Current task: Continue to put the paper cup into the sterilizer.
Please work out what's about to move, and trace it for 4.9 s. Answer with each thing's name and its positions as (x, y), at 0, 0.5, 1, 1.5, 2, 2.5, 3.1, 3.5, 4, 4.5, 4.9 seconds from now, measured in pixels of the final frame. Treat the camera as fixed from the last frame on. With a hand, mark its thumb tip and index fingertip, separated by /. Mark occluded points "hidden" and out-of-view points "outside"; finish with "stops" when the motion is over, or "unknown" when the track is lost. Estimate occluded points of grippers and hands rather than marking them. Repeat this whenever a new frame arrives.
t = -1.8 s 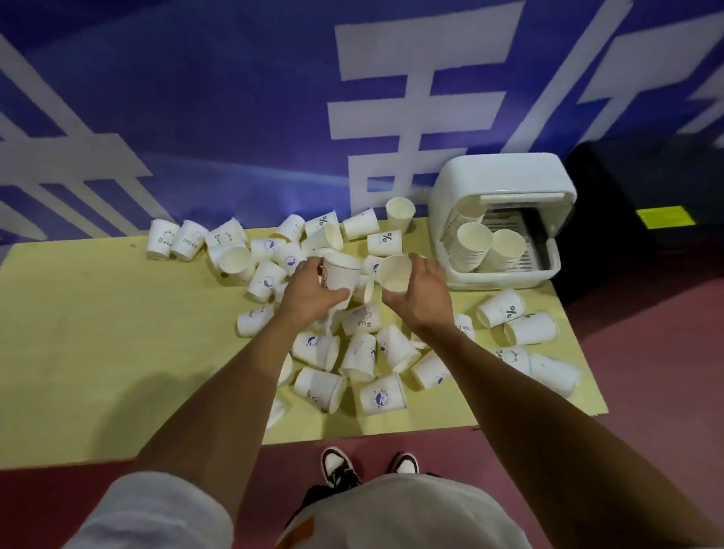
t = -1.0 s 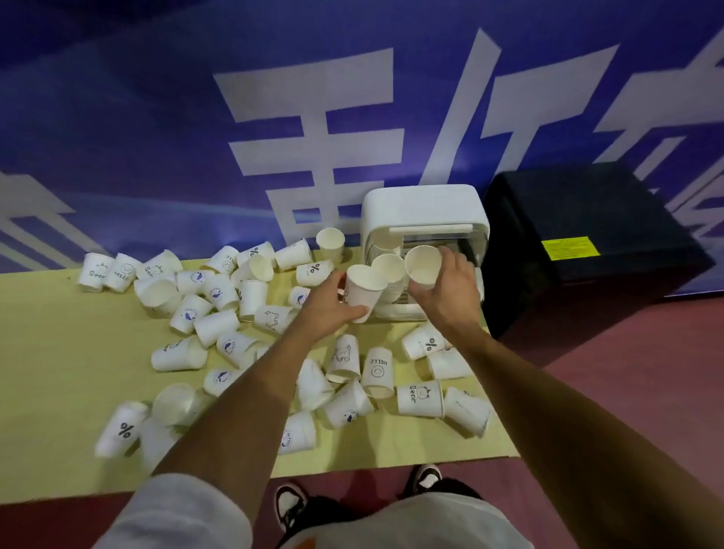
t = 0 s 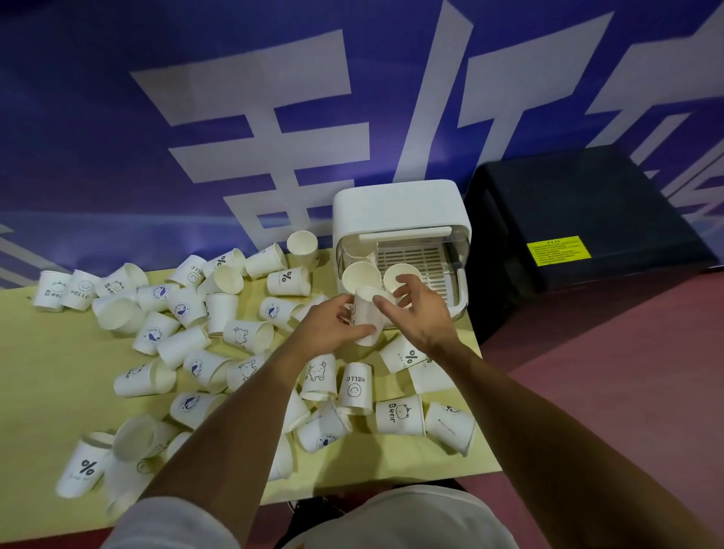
white paper cup: (369, 314) (405, 275) (404, 274) (396, 282) stops
paper cup with Bear print: (52, 290) (52, 290) (52, 290) (52, 290) (52, 290) (52, 290) (52, 290) (52, 290) (54, 287) (21, 291) (13, 293)
paper cup with HELLO smiley: (81, 290) (81, 290) (81, 290) (81, 290) (81, 290) (81, 290) (81, 290) (81, 290) (79, 285) (44, 283) (35, 283)
left hand: (375, 330)/(365, 303) (377, 321)/(366, 298) (367, 321)/(358, 305) (365, 315)/(352, 302) (246, 331)/(237, 321) (106, 356)/(94, 346) (46, 344)/(40, 336) (40, 323)/(32, 319) (53, 297)/(36, 301) (17, 302)/(7, 306) (9, 307)/(10, 299)
right hand: (377, 296)/(397, 279) (391, 280)/(419, 253) (396, 288)/(420, 254) (382, 297)/(391, 270) (261, 328)/(275, 297) (133, 344)/(149, 311) (45, 334)/(71, 311) (35, 317)/(68, 300) (58, 292)/(79, 304) (22, 294)/(63, 295) (16, 303)/(55, 290)

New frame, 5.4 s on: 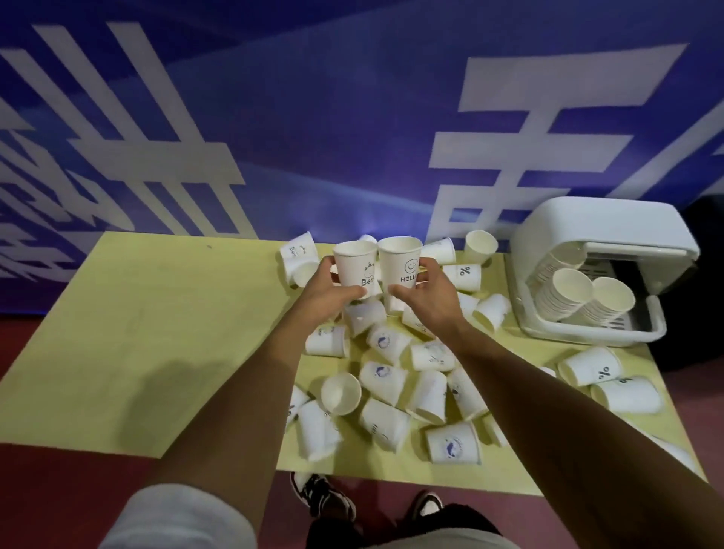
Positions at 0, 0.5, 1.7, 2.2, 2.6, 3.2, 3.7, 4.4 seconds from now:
paper cup with Bear print: (355, 267) (455, 266) (559, 309) (567, 309) (582, 306) (634, 283) (625, 285) (613, 291)
paper cup with HELLO smiley: (399, 264) (506, 270) (646, 285) (652, 289) (652, 289) hidden hidden hidden
left hand: (364, 289)/(346, 264) (470, 281)/(449, 254) (588, 328)/(561, 296) (605, 323)/(571, 299) (619, 325)/(589, 302) (620, 325)/(593, 307) (610, 322)/(585, 308) (563, 325)/(540, 311)
right hand: (390, 288)/(410, 265) (488, 283)/(508, 266) (627, 302)/(654, 279) (627, 298)/(623, 297) (621, 307)/(616, 290) (666, 281)/(679, 269) (647, 292)/(666, 274) (584, 301)/(594, 281)

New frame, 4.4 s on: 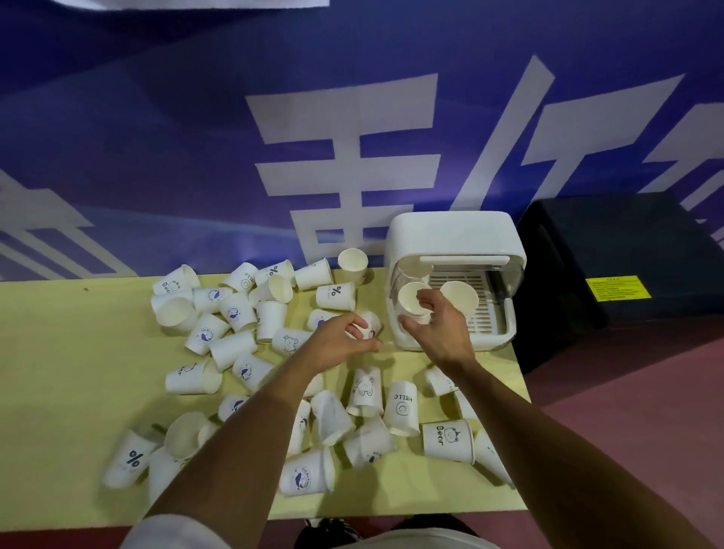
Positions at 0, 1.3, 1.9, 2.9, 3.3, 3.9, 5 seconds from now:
paper cup with percent sign: (131, 458) (113, 449) (134, 448) (300, 358) (412, 351) (442, 347) (447, 349)
white paper cup: (188, 436) (179, 438) (187, 429) (361, 358) (479, 335) (493, 310) (491, 316)
left hand: (383, 342)/(370, 329) (135, 451)/(121, 428) (140, 460)/(127, 436) (309, 377)/(291, 333) (418, 368)/(396, 333) (445, 365)/(431, 333) (449, 365)/(433, 340)
right hand: (400, 317)/(418, 295) (169, 462)/(183, 404) (175, 454)/(189, 401) (343, 374)/(374, 334) (467, 351)/(492, 317) (482, 320)/(508, 292) (478, 327)/(486, 318)

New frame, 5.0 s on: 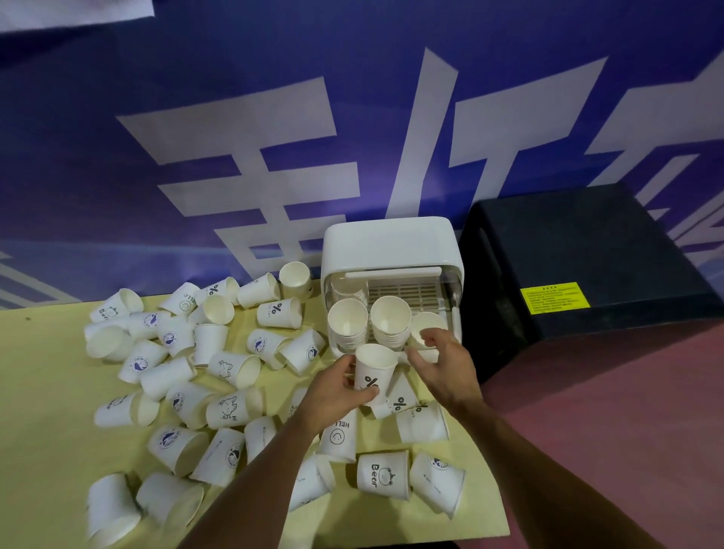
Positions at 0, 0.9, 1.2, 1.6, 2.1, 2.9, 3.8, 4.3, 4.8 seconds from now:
paper cup with percent sign: (373, 374) (429, 342) (439, 321) (430, 325) (430, 325) (437, 326) stops
stack of paper cups: (390, 323) (390, 323) (390, 323) (390, 323) (390, 323) (386, 315) (388, 294) stops
left hand: (378, 390)/(366, 361) (389, 383)/(376, 354) (384, 380)/(373, 353) (373, 377)/(363, 353) (374, 376)/(361, 362) (362, 379)/(354, 366) (347, 374)/(338, 362) (345, 395)/(335, 383) (281, 436)/(274, 421)
right hand: (408, 347)/(422, 335) (417, 346)/(441, 321) (423, 329)/(453, 302) (417, 338)/(445, 309) (420, 337)/(444, 308) (379, 331)/(399, 299) (378, 311)/(402, 296) (388, 343)/(404, 312) (321, 393)/(337, 357)

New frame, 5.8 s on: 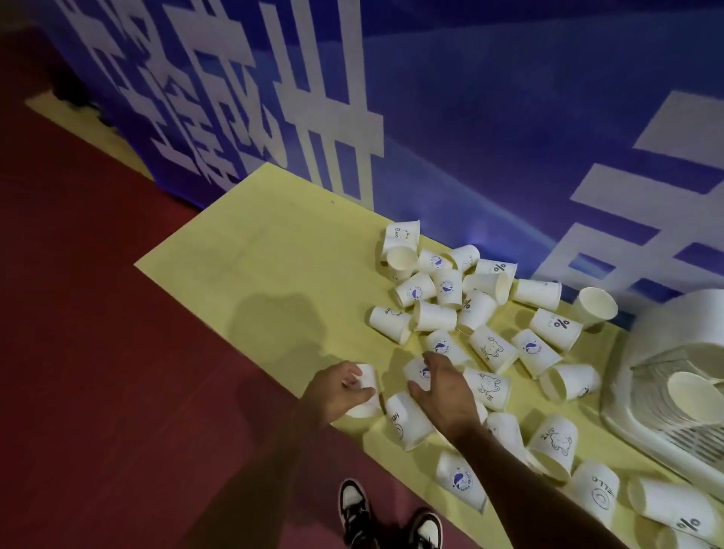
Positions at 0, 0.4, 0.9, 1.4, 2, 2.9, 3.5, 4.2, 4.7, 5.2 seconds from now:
white paper cup with black print: (362, 391) (364, 392) (363, 377) (409, 358) (519, 383) (625, 417) (614, 411) (626, 428) (679, 455) outside
paper cup with blue logo: (421, 371) (418, 374) (417, 371) (453, 364) (584, 399) outside outside outside outside hidden
left hand: (374, 394)/(363, 379) (371, 382)/(361, 361) (369, 369)/(357, 349) (412, 354)/(401, 326) (540, 392)/(519, 353) (646, 436)/(629, 396) (633, 440)/(616, 400) (644, 455)/(630, 415) (697, 486)/(675, 437) (668, 466)/(655, 437)
right hand: (409, 380)/(424, 355) (408, 388)/(419, 363) (404, 381)/(423, 355) (442, 373)/(466, 353) (573, 421)/(614, 401) outside (699, 444)/outside (723, 458)/outside (715, 459)/outside outside

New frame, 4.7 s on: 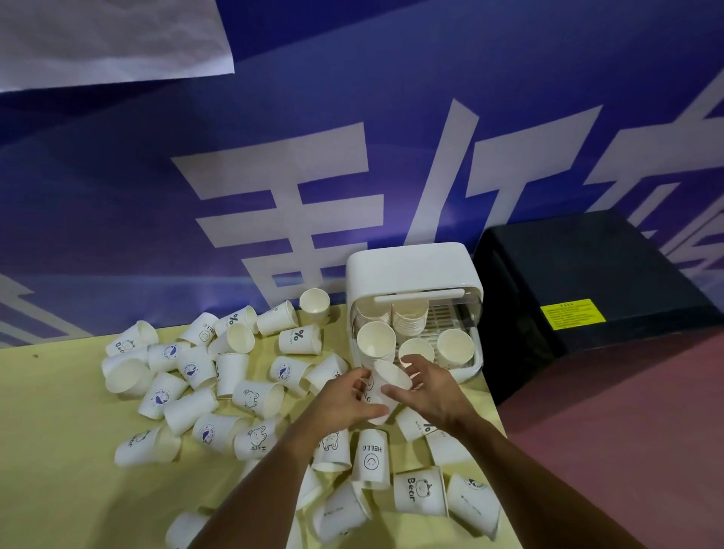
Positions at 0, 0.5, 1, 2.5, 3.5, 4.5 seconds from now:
white paper cup with black print: (386, 389) (421, 345) (413, 353) (406, 358) stops
paper cup with HELLO smiley: (185, 530) (185, 530) (185, 530) (185, 530) (202, 541) (260, 425)
white printed paper cup: (246, 493) (246, 493) (246, 493) (246, 493) (239, 505) (329, 409)
left hand: (390, 411)/(378, 378) (377, 407)/(370, 387) (370, 401)/(360, 387) (221, 511)/(218, 490) outside/(203, 511) (264, 453)/(246, 414)
right hand: (383, 386)/(399, 361) (413, 358)/(435, 326) (406, 372)/(423, 344) (275, 483)/(283, 458) (265, 515)/(234, 497) (315, 433)/(336, 388)

